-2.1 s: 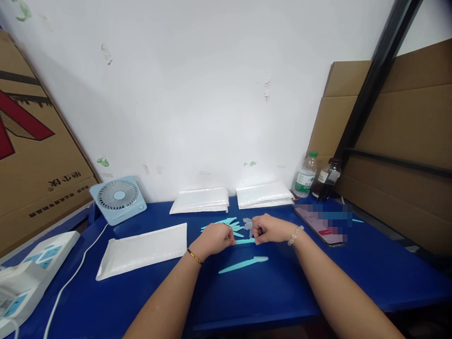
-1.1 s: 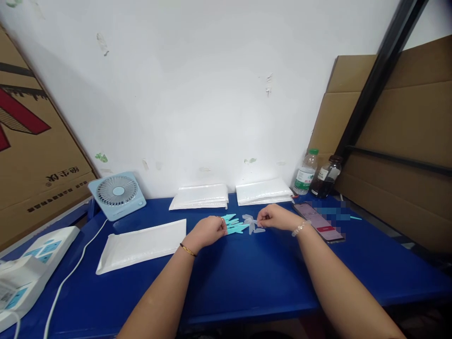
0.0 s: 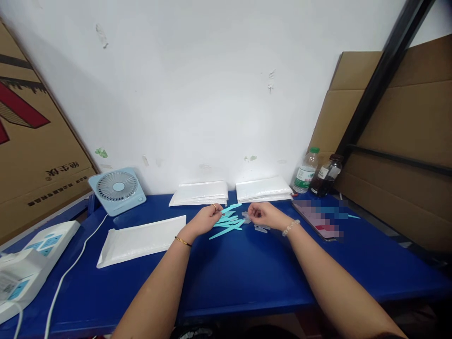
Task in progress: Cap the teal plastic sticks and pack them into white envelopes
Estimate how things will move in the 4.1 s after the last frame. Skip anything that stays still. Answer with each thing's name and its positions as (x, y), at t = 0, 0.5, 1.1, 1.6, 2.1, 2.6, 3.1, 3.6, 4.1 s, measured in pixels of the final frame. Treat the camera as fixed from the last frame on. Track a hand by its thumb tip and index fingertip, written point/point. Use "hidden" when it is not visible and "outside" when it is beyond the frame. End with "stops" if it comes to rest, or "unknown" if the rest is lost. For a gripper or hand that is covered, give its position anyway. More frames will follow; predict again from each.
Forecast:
teal plastic stick: (229, 209) (229, 211) (229, 211) (227, 237) (230, 243) stops
teal plastic stick: hidden hidden hidden hidden hidden (226, 202) (234, 210) (235, 217) (233, 249)
clear plastic cap: (246, 214) (245, 205) (246, 204) (240, 225) (246, 239) (246, 239) (246, 239) (246, 239) hidden
clear plastic cap: hidden hidden hidden hidden (257, 222) (252, 201) (252, 200) (244, 214) (251, 252)
left hand: (222, 213)/(222, 217) (222, 215)/(222, 218) (223, 214)/(223, 218) (233, 237)/(230, 240) (223, 231)/(222, 231) (226, 209)/(225, 215) (231, 215)/(228, 230) (233, 221)/(229, 236) (226, 228)/(227, 225)
right hand: (251, 220)/(250, 218) (248, 206)/(248, 204) (248, 206)/(248, 204) (244, 221)/(243, 221) (267, 228)/(264, 226) (256, 202)/(254, 202) (258, 197)/(258, 199) (247, 211)/(249, 213) (258, 231)/(252, 227)

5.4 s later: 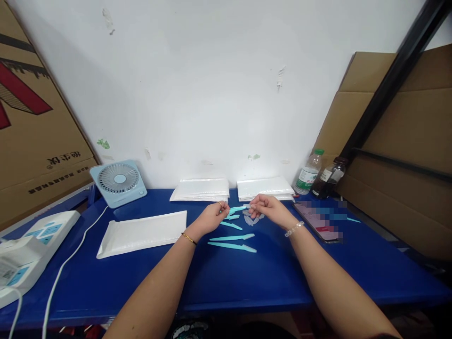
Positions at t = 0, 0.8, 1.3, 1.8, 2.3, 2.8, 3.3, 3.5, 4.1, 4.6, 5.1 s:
teal plastic stick: (234, 210) (233, 235) (233, 235) (233, 235) hidden hidden hidden hidden hidden hidden hidden
teal plastic stick: hidden hidden (231, 216) (233, 223) (233, 231) (233, 231) hidden hidden hidden hidden hidden
teal plastic stick: hidden hidden hidden hidden (227, 217) (231, 215) (234, 229) (233, 230) (233, 230) (233, 230) hidden
left hand: (230, 210)/(229, 215) (224, 224)/(224, 225) (226, 217)/(226, 219) (233, 224)/(231, 225) (220, 218)/(220, 222) (222, 215)/(222, 219) (229, 223)/(229, 225) (223, 218)/(224, 216) (224, 212)/(222, 216) (225, 208)/(224, 214) (224, 213)/(224, 214)
right hand: (252, 206)/(252, 206) (253, 221)/(249, 222) (251, 216)/(251, 216) (244, 223)/(244, 223) (260, 223)/(261, 223) (249, 214)/(246, 216) (249, 220)/(247, 222) (254, 212)/(252, 212) (249, 207)/(247, 208) (249, 202)/(250, 206) (249, 207)/(247, 208)

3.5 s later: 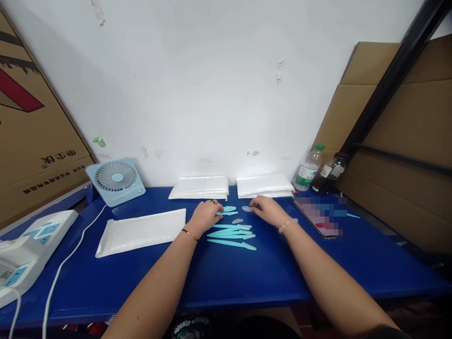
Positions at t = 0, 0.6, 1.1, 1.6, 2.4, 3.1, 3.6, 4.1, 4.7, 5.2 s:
teal plastic stick: hidden hidden (229, 206) (229, 212) (226, 208) (232, 214) (222, 232) stops
left hand: (222, 215)/(223, 213) (223, 209)/(221, 214) (224, 206)/(223, 211) (223, 210)/(223, 211) (218, 209)/(218, 210) (228, 215)/(226, 217) (218, 212)/(217, 213) (222, 208)/(221, 210) (225, 211)/(225, 213) (221, 212)/(218, 213)
right hand: (253, 209)/(251, 209) (248, 204)/(247, 205) (248, 199)/(250, 203) (248, 204)/(246, 205) (249, 201)/(246, 202) (241, 214)/(239, 211) (264, 211)/(263, 210) (252, 205)/(248, 206) (243, 210)/(242, 208) (243, 222)/(241, 219)

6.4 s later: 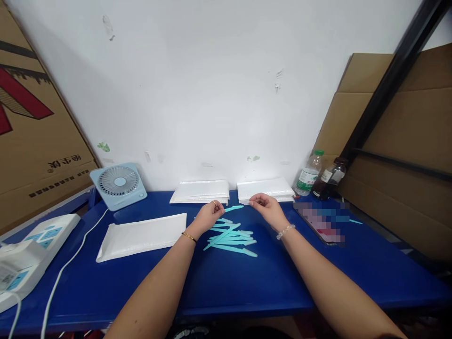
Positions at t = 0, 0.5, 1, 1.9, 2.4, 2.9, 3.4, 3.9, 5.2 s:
white padded envelope: (143, 236) (143, 236) (143, 236) (143, 236) (143, 236) (143, 236) (143, 236) (141, 238) (213, 216)
bunch of teal plastic sticks: (230, 238) (230, 238) (232, 235) (232, 230) (240, 207) (225, 215) (233, 231) (244, 212) (255, 200)
left hand: (225, 210)/(223, 213) (224, 210)/(222, 212) (228, 239)/(228, 217) (227, 236)/(229, 231) (231, 221)/(238, 209) (239, 211)/(235, 214) (251, 245)/(250, 237) (171, 227)/(172, 219) (215, 223)/(224, 203)
right hand: (250, 202)/(251, 201) (250, 203)/(250, 199) (243, 215)/(241, 209) (241, 235)/(236, 231) (257, 191)/(248, 187) (219, 188)/(209, 189) (228, 224)/(224, 222) (234, 210)/(236, 210) (249, 203)/(248, 200)

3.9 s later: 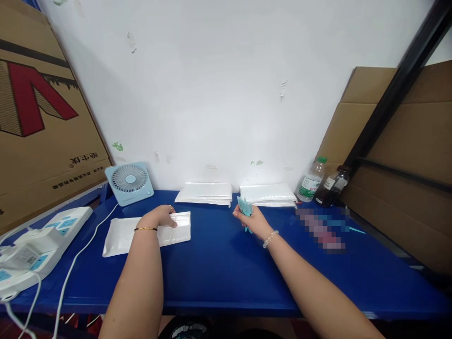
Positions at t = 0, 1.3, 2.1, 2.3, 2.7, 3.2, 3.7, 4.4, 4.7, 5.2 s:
white padded envelope: (148, 233) (216, 215) (217, 211) (216, 212) (215, 212) (214, 214) (216, 208) (230, 218) (232, 219) (243, 244)
bunch of teal plastic sticks: (246, 213) (257, 203) (260, 168) (259, 166) (253, 177) (235, 182) (233, 183) hidden hidden hidden
left hand: (176, 224)/(176, 216) (218, 223)/(226, 204) (226, 220)/(227, 198) (226, 220)/(226, 195) (227, 218)/(224, 192) (227, 218)/(225, 192) (223, 214)/(221, 190) (223, 213)/(228, 199) (223, 202)/(226, 199) (234, 211)/(235, 203)
right hand: (236, 211)/(238, 211) (251, 205)/(250, 203) (256, 154)/(253, 161) (258, 150)/(253, 158) (246, 164)/(241, 171) (224, 174)/(222, 176) (230, 162)/(221, 167) (229, 175)/(230, 173) (233, 193)/(229, 182) (233, 204)/(237, 204)

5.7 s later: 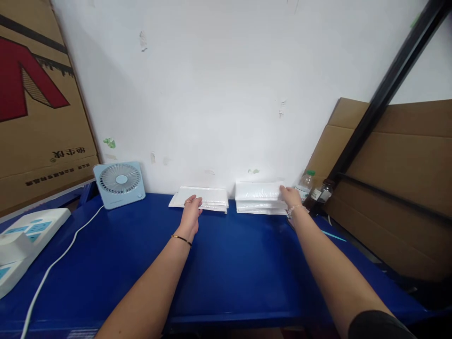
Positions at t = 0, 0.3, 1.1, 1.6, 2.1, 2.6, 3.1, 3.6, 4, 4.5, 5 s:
white padded envelope: (200, 196) (200, 196) (220, 218) (205, 207) (170, 192) (162, 231) stops
bunch of teal plastic sticks: hidden hidden hidden (238, 231) (225, 236) (233, 242) (236, 247) stops
teal plastic stick: hidden hidden hidden hidden hidden hidden (238, 235) (236, 229) (224, 219) stops
left hand: (201, 198)/(199, 197) (202, 205)/(201, 205) (203, 198)/(201, 197) (196, 188)/(190, 177) (189, 194)/(176, 170) (227, 235)/(224, 222) (233, 238)/(228, 239) (229, 230)/(227, 231) (224, 225)/(221, 221) (226, 230)/(223, 231) (228, 219)/(225, 224)
right hand: (278, 190)/(279, 195) (252, 197)/(252, 190) (248, 236)/(237, 230) (236, 249)/(234, 217) (234, 248)/(229, 226) (243, 259)/(233, 234) (249, 235)/(246, 231) (247, 229)/(247, 232) (249, 226)/(249, 226) (249, 233)/(252, 232) (249, 228)/(253, 227)

